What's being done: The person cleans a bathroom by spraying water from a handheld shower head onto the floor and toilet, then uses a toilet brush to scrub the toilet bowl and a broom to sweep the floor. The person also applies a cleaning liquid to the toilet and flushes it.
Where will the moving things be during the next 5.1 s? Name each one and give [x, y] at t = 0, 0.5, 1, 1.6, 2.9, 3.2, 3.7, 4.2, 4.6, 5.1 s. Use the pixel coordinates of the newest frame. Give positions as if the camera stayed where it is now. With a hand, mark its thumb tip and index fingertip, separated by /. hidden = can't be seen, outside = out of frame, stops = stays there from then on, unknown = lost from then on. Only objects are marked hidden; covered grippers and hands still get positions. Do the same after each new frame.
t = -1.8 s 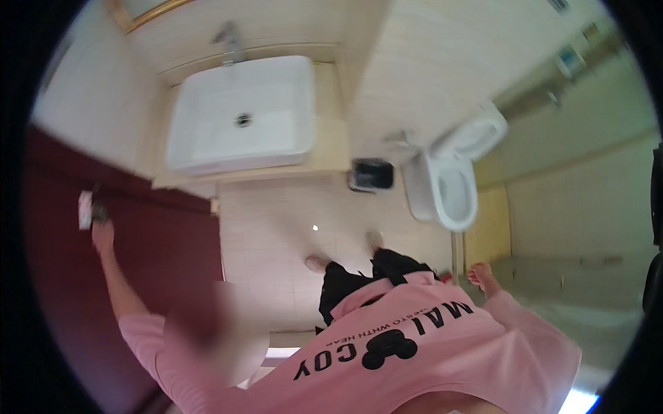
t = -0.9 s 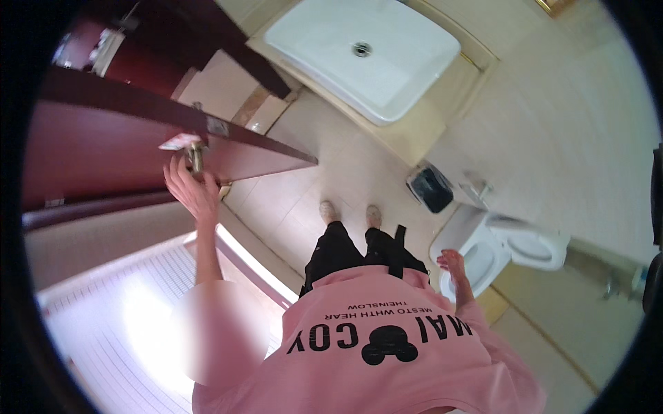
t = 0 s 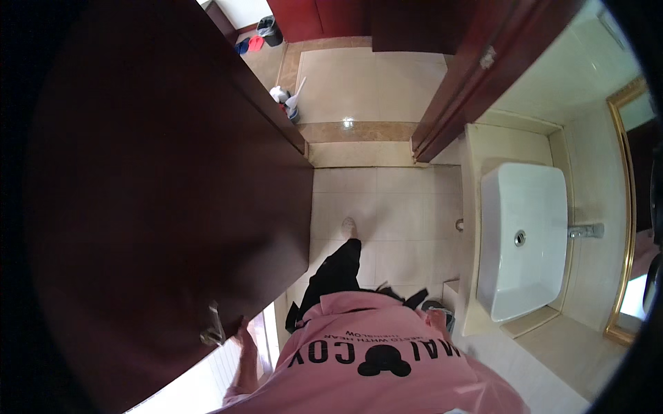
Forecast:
dark red wooden door: [186, 217] [178, 232] stops
white toilet brush: [296, 96] [296, 96] [296, 96] [296, 96] [274, 105] [272, 101] [287, 103] [288, 135] [288, 164] [269, 191]
white cleaner bottle with blue label: hidden hidden hidden hidden [262, 91] [278, 89] [362, 85] [374, 188] [387, 160] [389, 305]
left hand: [237, 318]/[229, 316] [288, 232]/[288, 234] [310, 185]/[312, 191] [280, 110]/[282, 116] [270, 87]/[257, 96] [283, 78]/[280, 94] [360, 83]/[372, 94] [366, 183]/[381, 189] [382, 160]/[395, 169] [388, 291]/[395, 310]
right hand: [424, 311]/[424, 313] [415, 219]/[413, 222] [378, 81]/[382, 84] [296, 72]/[298, 73] [284, 98]/[287, 98] [286, 86]/[289, 87] [297, 80]/[298, 86] [295, 103]/[296, 108] [288, 131]/[289, 137] [273, 149]/[274, 156]

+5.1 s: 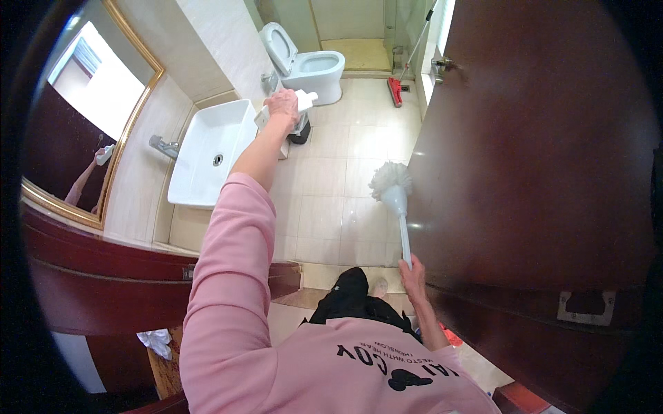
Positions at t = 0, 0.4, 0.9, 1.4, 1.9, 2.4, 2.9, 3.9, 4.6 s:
dark red wooden door: [508, 176] [508, 176] [508, 176] [508, 176] [508, 176] [508, 176] [508, 176] [508, 176] [446, 160]
white toilet brush: [400, 210] [395, 184] [390, 104] [404, 84] [408, 55] [405, 38] [400, 37] [410, 91] [412, 95]
white cleaner bottle with blue label: [290, 105] [292, 93] [289, 26] [289, 22] [270, 25] [283, 35] outside [385, 25] [391, 28]
left hand: [290, 114]/[287, 102] [292, 101]/[292, 89] [289, 36]/[286, 25] [286, 26]/[286, 20] [272, 26]/[272, 22] [283, 42]/[283, 37] outside [380, 34]/[385, 30] [392, 33]/[387, 30]
right hand: [401, 261]/[402, 255] [397, 235]/[399, 233] [393, 153]/[394, 153] [404, 119]/[405, 120] [408, 82]/[409, 84] [402, 59]/[403, 61] [393, 61]/[393, 63] [392, 116]/[397, 124] [402, 127]/[407, 131]

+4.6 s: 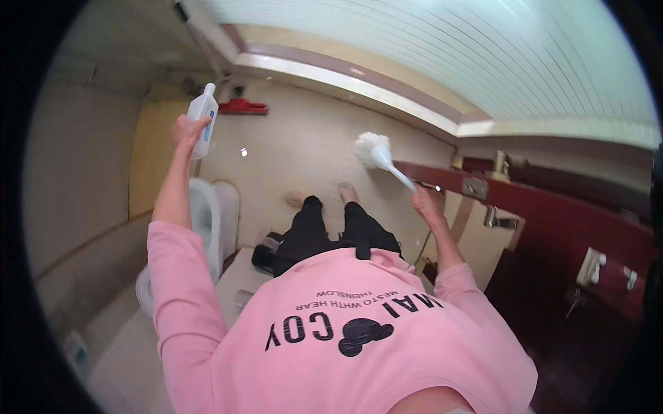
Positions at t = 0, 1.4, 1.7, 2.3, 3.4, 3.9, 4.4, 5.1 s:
dark red wooden door: [492, 193] hidden hidden [552, 261] stops
white toilet brush: [387, 166] [294, 110] [254, 98] [207, 150] [214, 144] [206, 141] [190, 147] hidden
white cleaner bottle with blue label: [202, 122] [172, 328] [191, 315] [296, 331] [305, 357] stops
small white toilet paper roll: hidden [176, 317] [176, 317] [176, 317] [176, 317] [180, 308] [165, 324] [317, 235]
left hand: [209, 121]/[195, 124] [169, 322]/[174, 315] [194, 309]/[200, 309] [294, 301]/[310, 309] [228, 305]/[228, 304] [187, 315]/[185, 316] [164, 320]/[168, 318] [321, 247]/[318, 240]
right hand: [414, 195]/[416, 186] [321, 116]/[328, 114] [281, 94]/[287, 91] [211, 129]/[212, 123] [225, 130]/[227, 123] [216, 126]/[217, 120] [196, 133]/[197, 127] [194, 199]/[195, 192]

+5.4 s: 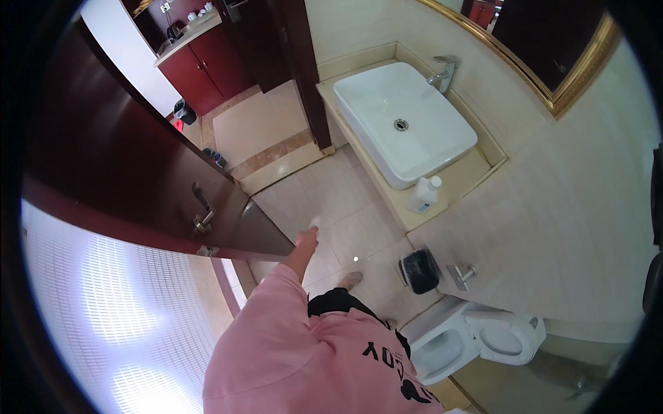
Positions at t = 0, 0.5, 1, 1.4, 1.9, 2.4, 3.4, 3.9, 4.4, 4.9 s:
white toilet brush: hidden hidden [432, 396] [435, 383] [466, 348] [470, 338] [443, 313] [410, 372] [419, 359] [434, 332]
small white toilet paper roll: [313, 225] [264, 183] hidden hidden hidden hidden hidden hidden hidden hidden
left hand: [313, 229]/[310, 237] [257, 169]/[258, 174] [269, 105]/[268, 101] [346, 259]/[349, 255] [335, 257]/[331, 252] [323, 290]/[317, 283] [310, 285]/[307, 281] [306, 282]/[304, 278] [306, 294]/[302, 289] [306, 314]/[302, 311]
right hand: [423, 335]/[420, 336] [421, 335]/[419, 335] [411, 408]/[410, 405] [403, 390]/[399, 391] [448, 349]/[452, 354] [449, 335]/[450, 339] [412, 321]/[420, 324] [385, 374]/[395, 377] [409, 376]/[415, 374] [430, 348]/[435, 343]

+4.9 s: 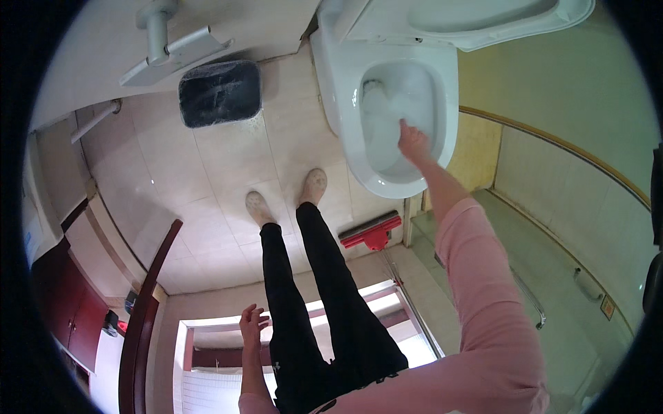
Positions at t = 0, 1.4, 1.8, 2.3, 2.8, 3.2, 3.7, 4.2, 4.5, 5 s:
white toilet brush: [386, 112] [369, 121] [388, 123] [379, 101] [385, 144] [400, 170] [371, 105] [410, 115] [368, 134] [388, 134]
left hand: [257, 309]/[255, 304] [236, 302]/[235, 296] [241, 296]/[239, 291] [245, 304]/[242, 299] [248, 295]/[247, 288] [245, 301]/[243, 294] [309, 278]/[306, 261] unknown
right hand: [408, 136]/[405, 122] [386, 166]/[386, 156] [407, 157]/[404, 149] [386, 122]/[384, 118] [407, 175]/[404, 160] [415, 208]/[417, 187] [358, 149]/[360, 139] [403, 135]/[405, 127] [365, 190]/[367, 175] [375, 171]/[373, 165]

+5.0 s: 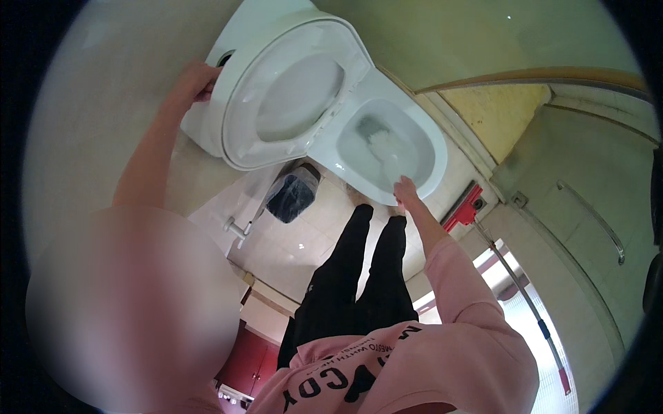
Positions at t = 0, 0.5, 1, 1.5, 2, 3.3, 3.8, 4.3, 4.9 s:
white toilet brush: [388, 155] [355, 155] [359, 145] [349, 146] [360, 142] [382, 145] [357, 106] [256, 198] [334, 169]
left hand: [227, 67]/[212, 80] [212, 73]/[204, 78] [219, 75]/[210, 81] [222, 69]/[211, 80] [216, 72]/[207, 82] [217, 68]/[211, 77] [220, 61]/[203, 82] [219, 250]/[227, 273] [287, 202]/[299, 189]
right hand: [394, 186]/[394, 181] [358, 200]/[365, 187] [364, 188]/[368, 175] [363, 184]/[363, 175] [366, 188]/[371, 172] [383, 172]/[386, 162] [351, 165]/[359, 145] [289, 278]/[291, 248] [356, 221]/[358, 204]

